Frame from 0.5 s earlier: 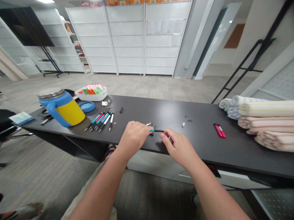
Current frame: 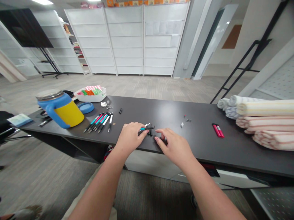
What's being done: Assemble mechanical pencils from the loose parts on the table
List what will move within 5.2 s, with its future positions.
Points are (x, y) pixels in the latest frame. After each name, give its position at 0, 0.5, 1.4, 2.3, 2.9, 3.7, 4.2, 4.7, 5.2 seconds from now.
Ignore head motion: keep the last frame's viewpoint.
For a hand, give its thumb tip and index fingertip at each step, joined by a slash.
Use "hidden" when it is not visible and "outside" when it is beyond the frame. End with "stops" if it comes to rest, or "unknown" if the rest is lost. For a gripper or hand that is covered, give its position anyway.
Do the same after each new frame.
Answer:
teal mechanical pencil: (143, 130) (141, 129) (153, 130) (154, 134) (154, 135) (154, 136) (154, 137) stops
black rubber grip sleeve: (153, 133) (153, 133) (165, 129) (159, 134) (161, 134) (160, 135) (159, 137) stops
left hand: (147, 131)/(145, 130) (145, 131)/(145, 131) (152, 133)/(154, 131) (155, 138)/(156, 135) (155, 138)/(156, 136) (155, 140)/(156, 135) (156, 141)/(159, 134) (155, 141)/(155, 139) (156, 141)/(156, 134)
right hand: (158, 138)/(157, 134) (159, 136)/(158, 130) (169, 131)/(168, 128) (163, 135)/(160, 133) (168, 135)/(175, 134) (165, 136)/(170, 135) (164, 139)/(168, 139) (163, 139)/(165, 136) (163, 141)/(165, 138)

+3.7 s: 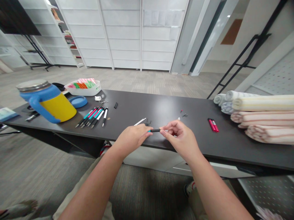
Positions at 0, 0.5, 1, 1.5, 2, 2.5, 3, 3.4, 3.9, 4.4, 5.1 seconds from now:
small metal pencil tip: (184, 116) (184, 116) (184, 116) (184, 116) (184, 116) (184, 116) (184, 116) (188, 116) (163, 131) (162, 131) hidden
right hand: (161, 131)/(166, 130) (160, 134)/(163, 133) (159, 134)/(161, 131) (158, 136)/(161, 133) (158, 136)/(159, 135) (165, 129)/(164, 130) (188, 119)/(187, 114) (190, 118)/(189, 118) (162, 133)/(161, 131) (162, 133)/(160, 133) (161, 136)/(161, 140)

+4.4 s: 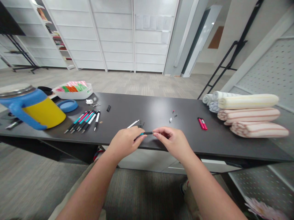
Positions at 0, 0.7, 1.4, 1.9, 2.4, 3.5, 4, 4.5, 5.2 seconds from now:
teal mechanical pencil: (142, 134) (143, 135) (143, 136) (143, 135) (145, 133) (117, 117) (121, 119) (122, 118) (114, 118)
black rubber grip sleeve: (148, 133) (148, 134) (149, 136) (149, 135) (150, 135) (125, 124) (128, 126) (129, 123) (119, 123)
small metal pencil tip: (153, 133) hidden hidden hidden hidden (128, 127) (131, 129) (132, 126) hidden
left hand: (144, 137)/(144, 136) (144, 138)/(144, 136) (144, 139)/(145, 137) (144, 139)/(145, 137) (144, 136)/(148, 133) (113, 114)/(118, 114) (116, 113)/(119, 115) (118, 113)/(117, 113) (115, 124)/(120, 122)
right hand: (155, 135)/(152, 134) (153, 137)/(154, 141) (155, 136)/(156, 140) (154, 136)/(154, 141) (155, 136)/(157, 144) (154, 137)/(157, 142) (151, 139)/(156, 144) (150, 141)/(151, 142) (151, 141)/(152, 145)

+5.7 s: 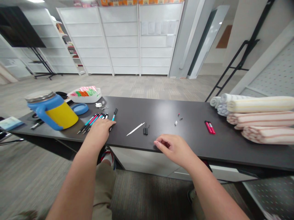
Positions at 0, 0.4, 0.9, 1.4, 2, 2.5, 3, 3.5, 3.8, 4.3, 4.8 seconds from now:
pink pencil barrel: (208, 127) (208, 127) (208, 127) (211, 126) (217, 123) (163, 141) (126, 128) (120, 128) (121, 131) (125, 128) (128, 124)
left hand: (108, 127)/(115, 124) (106, 128)/(113, 124) (119, 114)/(117, 113) (132, 114)/(131, 113) (157, 116)/(154, 113) (155, 136)/(158, 135) (131, 128)/(129, 131) (126, 129)/(126, 131) (128, 132)/(127, 134) (130, 130)/(127, 133) (130, 126)/(132, 126)
right hand: (156, 143)/(159, 148) (201, 125)/(203, 126) (208, 129)/(212, 131) (208, 129)/(211, 131) (210, 125)/(211, 128) (160, 142)/(160, 142) (165, 131)/(164, 131) (152, 126)/(148, 124) (156, 130)/(154, 131) (175, 125)/(179, 125) (176, 125)/(178, 127)

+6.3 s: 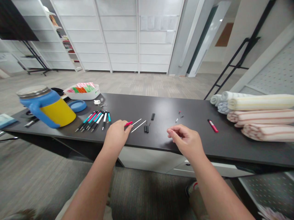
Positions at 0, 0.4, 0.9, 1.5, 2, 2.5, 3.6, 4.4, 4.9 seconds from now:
pink pencil barrel: (128, 124) (133, 121) (147, 127) (153, 133) (153, 134) (153, 133) (147, 128) (139, 123) (147, 127)
white pencil lead tube: (139, 126) (139, 126) (167, 128) (168, 132) (170, 132) (160, 133) (152, 125) (143, 118) (154, 127)
black pencil front tube: (154, 117) (154, 117) (154, 117) (154, 117) (154, 117) (154, 117) (154, 117) (157, 118) (165, 128)
left hand: (131, 126)/(129, 127) (136, 124)/(134, 126) (149, 130)/(152, 131) (153, 135)/(156, 136) (154, 136)/(156, 137) (154, 136)/(155, 137) (149, 131)/(152, 131) (141, 125)/(146, 126) (146, 130)/(147, 129)
right hand: (169, 131)/(169, 134) (163, 135)/(160, 128) (168, 132)/(166, 131) (165, 134)/(160, 134) (166, 134)/(161, 134) (163, 136)/(162, 136) (160, 126)/(160, 121) (154, 121)/(157, 116) (167, 131)/(164, 128)

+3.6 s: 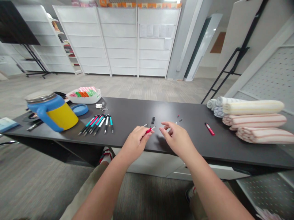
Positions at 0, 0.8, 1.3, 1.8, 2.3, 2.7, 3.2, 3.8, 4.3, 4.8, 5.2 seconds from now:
pink pencil barrel: (148, 131) (141, 127) (148, 131) (150, 133) (153, 137) (153, 138) (153, 138) (154, 135) (141, 126) (142, 125) (143, 128)
white pencil lead tube: (153, 128) (144, 122) (154, 130) (156, 133) hidden hidden hidden hidden hidden hidden hidden
black pencil front tube: (154, 120) (157, 121) (165, 131) (164, 133) (161, 137) (158, 139) (159, 137) (161, 135) (143, 122) (145, 122) (148, 125)
left hand: (150, 134)/(153, 134) (143, 129)/(147, 129) (147, 134)/(148, 132) (149, 135)/(149, 133) (150, 139)/(154, 135) (152, 140)/(153, 138) (152, 140)/(153, 139) (149, 138)/(156, 135) (140, 129)/(142, 121) (141, 128)/(144, 124) (144, 129)/(147, 127)
right hand: (161, 129)/(161, 125) (154, 125)/(157, 120) (167, 134)/(164, 132) (166, 135)/(166, 134) (160, 140)/(159, 138) (160, 140)/(158, 143) (159, 139)/(159, 144) (162, 137)/(162, 136) (168, 129)/(169, 131) (150, 128)/(151, 127) (154, 132)/(156, 132)

